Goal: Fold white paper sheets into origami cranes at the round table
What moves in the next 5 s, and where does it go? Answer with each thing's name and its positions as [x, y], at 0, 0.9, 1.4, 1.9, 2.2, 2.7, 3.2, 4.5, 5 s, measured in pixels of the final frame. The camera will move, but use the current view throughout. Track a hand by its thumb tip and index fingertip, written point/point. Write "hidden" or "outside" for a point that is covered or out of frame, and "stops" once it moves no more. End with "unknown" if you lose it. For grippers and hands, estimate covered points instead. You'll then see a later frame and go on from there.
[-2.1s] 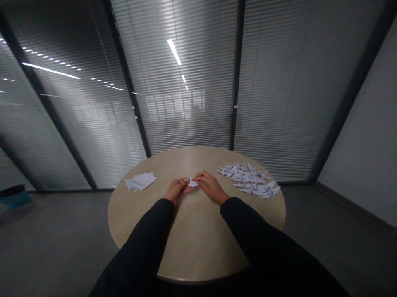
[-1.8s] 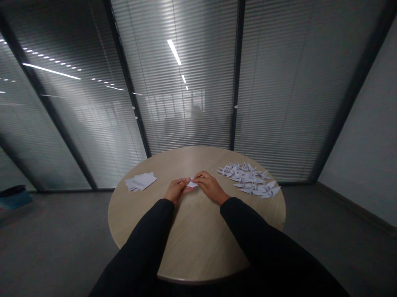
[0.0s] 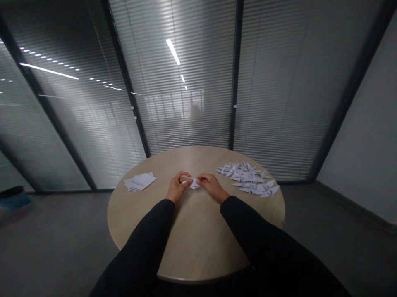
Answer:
left hand: [194, 180]/[190, 177] [189, 175]/[188, 171] [187, 174]/[191, 176] [193, 182]/[192, 177] [196, 186]/[195, 181] [197, 183]/[197, 184] [193, 181]/[195, 180] [192, 179]/[193, 178] [193, 177]/[193, 178]

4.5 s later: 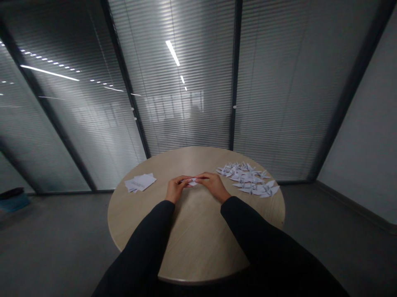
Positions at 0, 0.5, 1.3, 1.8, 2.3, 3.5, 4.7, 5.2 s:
left hand: [192, 179]/[193, 179] [193, 178]/[193, 179] [194, 181]/[193, 179] [192, 180]/[192, 182] [191, 179]/[190, 179] [198, 189]/[196, 181] [194, 180]/[194, 183] [191, 179]/[192, 182]

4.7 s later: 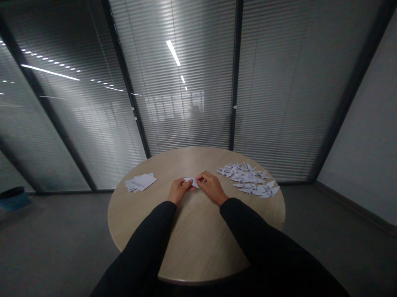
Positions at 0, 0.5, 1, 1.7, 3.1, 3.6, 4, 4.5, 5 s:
left hand: [195, 181]/[194, 183] [191, 179]/[192, 182] [190, 177]/[190, 177] [192, 179]/[192, 177] [190, 177]/[191, 178] [193, 179]/[191, 178] [192, 178]/[192, 179] [191, 177]/[190, 178] [194, 179]/[191, 172]

